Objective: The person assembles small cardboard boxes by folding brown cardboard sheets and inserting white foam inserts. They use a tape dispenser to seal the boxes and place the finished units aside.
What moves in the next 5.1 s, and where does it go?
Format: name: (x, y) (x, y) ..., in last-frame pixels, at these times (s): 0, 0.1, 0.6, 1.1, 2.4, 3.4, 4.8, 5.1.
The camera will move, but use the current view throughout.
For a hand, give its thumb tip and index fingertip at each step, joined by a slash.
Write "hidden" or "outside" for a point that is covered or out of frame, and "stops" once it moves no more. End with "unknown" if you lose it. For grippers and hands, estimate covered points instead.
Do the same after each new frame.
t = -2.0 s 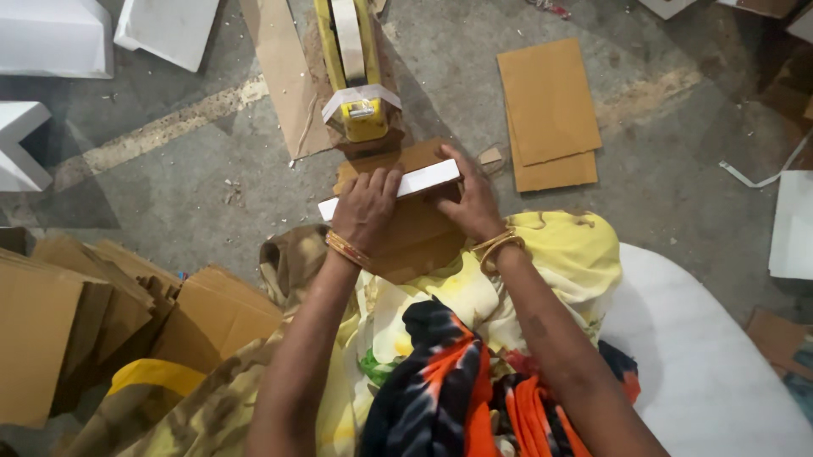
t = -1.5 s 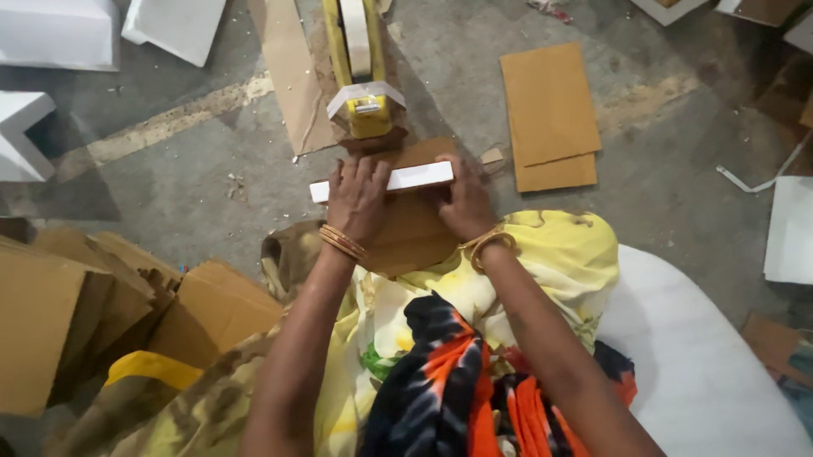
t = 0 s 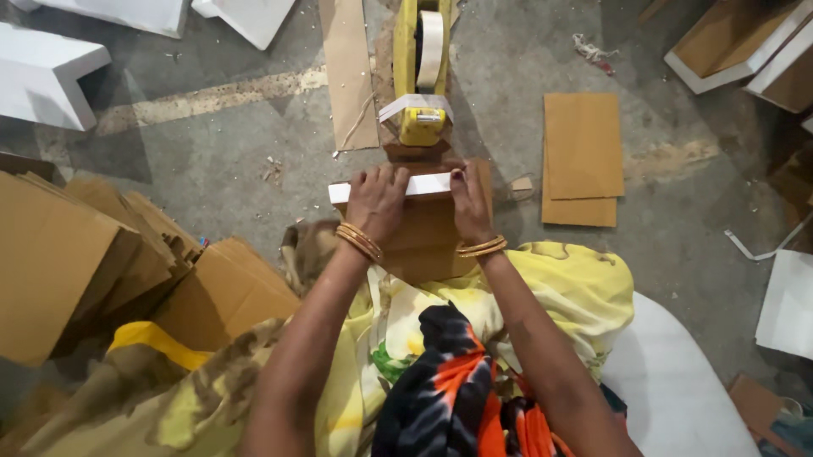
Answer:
white foam corner covered with brown cardboard: (404, 201) (405, 202) (408, 200) (407, 195) (414, 204) (421, 214) (464, 204) (469, 197)
left hand: (397, 192)/(402, 179) (398, 192)/(401, 180) (399, 191)/(403, 177) (396, 183)/(400, 171) (403, 193)/(410, 177) (415, 202)/(422, 188) (399, 191)/(408, 172) (406, 206)/(414, 175)
right hand: (456, 175)/(447, 166) (460, 168)/(448, 165) (446, 116)/(443, 122) (445, 196)/(446, 195) (440, 157)/(448, 113) (455, 216)/(461, 199) (431, 212)/(429, 207) (425, 213)/(423, 207)

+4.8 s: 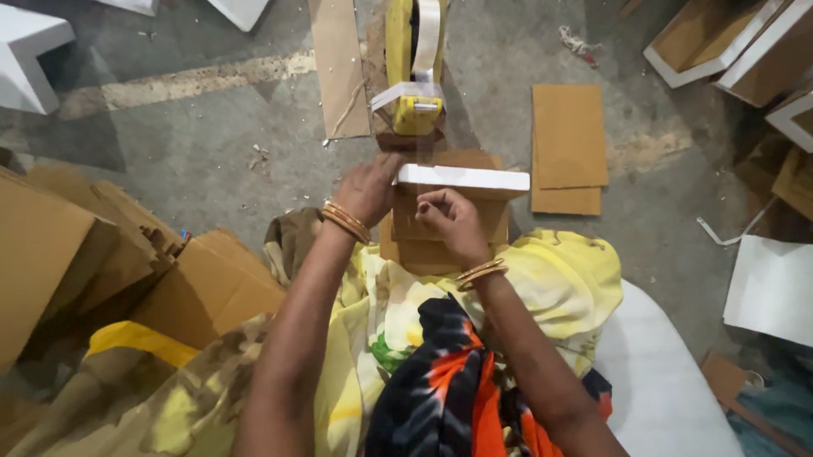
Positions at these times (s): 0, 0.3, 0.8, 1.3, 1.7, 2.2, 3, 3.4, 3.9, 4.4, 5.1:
white foam corner covered with brown cardboard: (457, 193) (461, 186) (460, 185) (463, 189) (460, 212) (459, 222) (464, 213) (431, 195) (405, 193) (403, 185) (405, 185)
left hand: (391, 179)/(400, 159) (399, 195)/(406, 162) (404, 190)/(403, 157) (397, 196)/(398, 156) (404, 210)/(406, 182) (421, 230)/(421, 192) (424, 215)/(407, 167) (424, 195)/(425, 156) (397, 186)/(404, 160) (400, 178)/(405, 153) (401, 182)/(410, 149)
right hand: (423, 201)/(421, 196) (415, 202)/(413, 196) (423, 203)/(422, 193) (419, 140)/(441, 87) (418, 170)/(427, 136) (422, 184)/(425, 162) (475, 204)/(465, 165) (482, 214)/(491, 189) (462, 106)/(454, 104) (444, 192)/(441, 189) (451, 185)/(459, 174)

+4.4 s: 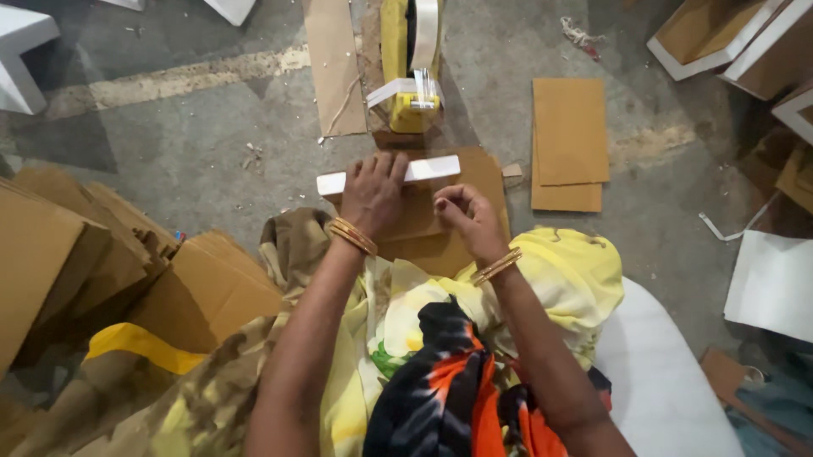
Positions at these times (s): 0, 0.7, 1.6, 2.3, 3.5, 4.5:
white foam corner covered with brown cardboard: (400, 190) (403, 190) (403, 207) (412, 224) (449, 203) (459, 197)
left hand: (398, 183)/(402, 158) (398, 187)/(407, 155) (397, 197)/(411, 173) (405, 216)/(422, 195) (398, 192)/(408, 171) (417, 199)/(410, 175)
right hand: (442, 197)/(439, 194) (450, 188)/(458, 177) (437, 174)/(441, 129) (464, 195)/(458, 179) (433, 160)/(431, 157) (415, 223)/(415, 209)

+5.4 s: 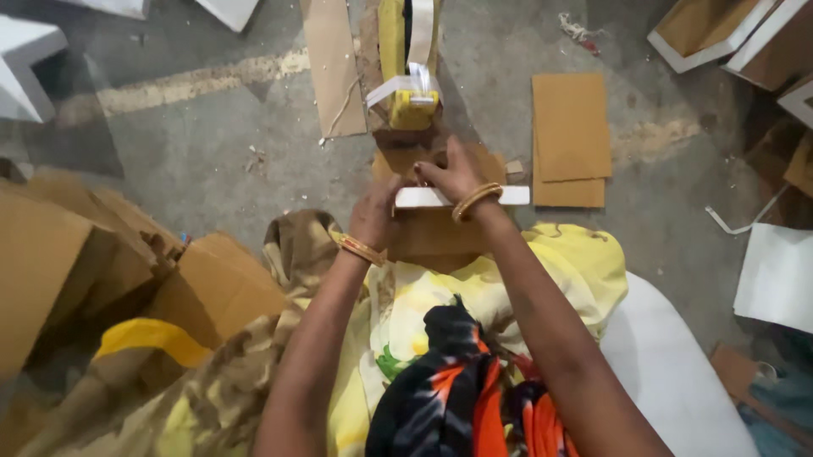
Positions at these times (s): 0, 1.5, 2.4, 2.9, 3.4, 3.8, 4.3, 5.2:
white foam corner covered with brown cardboard: (455, 208) (431, 200) hidden hidden hidden hidden hidden hidden
white L-shaped foam insert: (229, 11) (229, 11) (229, 11) (229, 11) outside (302, 62) (427, 261) (442, 241)
creased brown cardboard sheet: (404, 163) (404, 163) (404, 163) (404, 163) (404, 163) (404, 163) (404, 163) (425, 183)
left hand: (411, 210)/(410, 183) (397, 206)/(389, 182) (376, 162)/(359, 144) (288, 98)/(270, 98) outside (227, 89)/(255, 92) (350, 195)/(349, 218) (385, 189)/(372, 160)
right hand: (421, 166)/(438, 120) (468, 208)/(448, 172) outside (393, 202)/(396, 169) (382, 204)/(390, 170) (387, 200)/(410, 158) (445, 249)/(462, 207) (457, 221)/(456, 185)

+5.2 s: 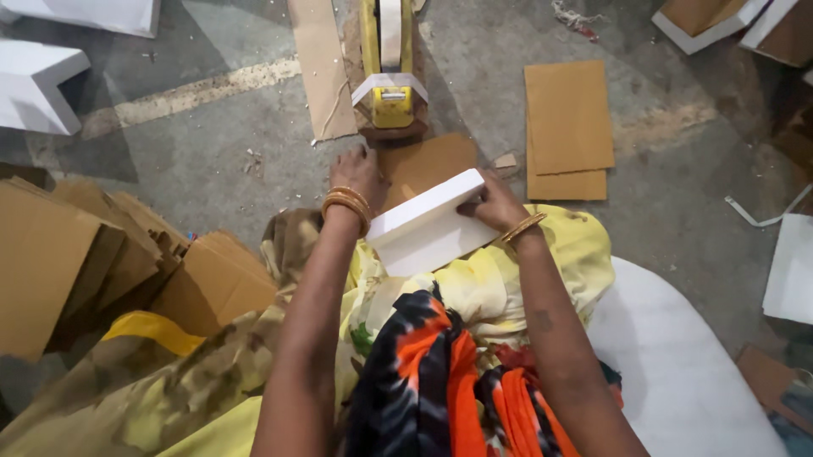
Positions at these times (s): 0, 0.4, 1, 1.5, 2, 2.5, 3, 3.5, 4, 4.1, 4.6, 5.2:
white L-shaped foam insert: (429, 222) (431, 221) (450, 192) (442, 192) (422, 193) (422, 192) (418, 192) (425, 202) (389, 195) (389, 195) (391, 197) (385, 249)
creased brown cardboard sheet: (422, 171) (422, 163) (449, 144) (449, 146) (429, 148) (427, 149) (426, 149) (415, 145) (419, 202) (420, 202) (426, 203) (404, 200)
left hand: (387, 182)/(372, 155) (426, 225)/(407, 189) (438, 192)/(433, 152) (441, 187)/(440, 152) (398, 193)/(385, 166) (404, 190)/(389, 157) (410, 190)/(398, 155) (395, 198)/(372, 170) (388, 221)/(394, 216) (388, 221)/(398, 221) (388, 208)/(390, 201) (369, 189)/(362, 174)
right hand: (459, 209)/(457, 174) (460, 203)/(465, 158) (464, 184)/(487, 138) (462, 180)/(486, 136) (451, 185)/(479, 131) (444, 186)/(463, 142) (443, 184)/(462, 145) (469, 169)/(451, 149) (492, 190)/(438, 169) (491, 193)/(438, 168) (496, 194)/(440, 165) (462, 245)/(435, 223)

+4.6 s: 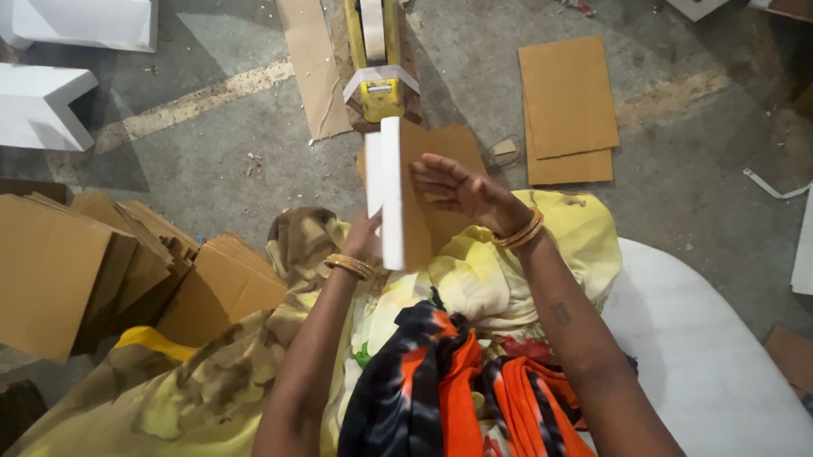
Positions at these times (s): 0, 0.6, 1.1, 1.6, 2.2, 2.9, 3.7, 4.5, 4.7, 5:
white L-shaped foam insert: (385, 194) (379, 244) (370, 257) (394, 231) (412, 211) (351, 198) (415, 218) (414, 193) (405, 188) (404, 189)
creased brown cardboard sheet: (417, 197) (392, 195) (384, 202) (399, 177) (426, 158) (430, 167) (411, 185) (412, 162) (406, 158) (404, 154)
left hand: (386, 206)/(388, 199) (364, 187)/(357, 174) (364, 198)/(355, 178) (366, 191)/(365, 169) (369, 194)/(395, 179) (300, 201)/(306, 167) (379, 194)/(377, 176) (393, 191)/(387, 154) (374, 189)/(356, 155) (375, 189)/(365, 157)
right hand: (478, 183)/(426, 158) (449, 236)/(424, 216) (437, 243)/(411, 208) (438, 248)/(422, 166) (473, 206)/(446, 175) (488, 157)/(470, 149) (474, 179)/(437, 181) (443, 184)/(448, 155) (441, 182)/(447, 152) (432, 183)/(446, 131)

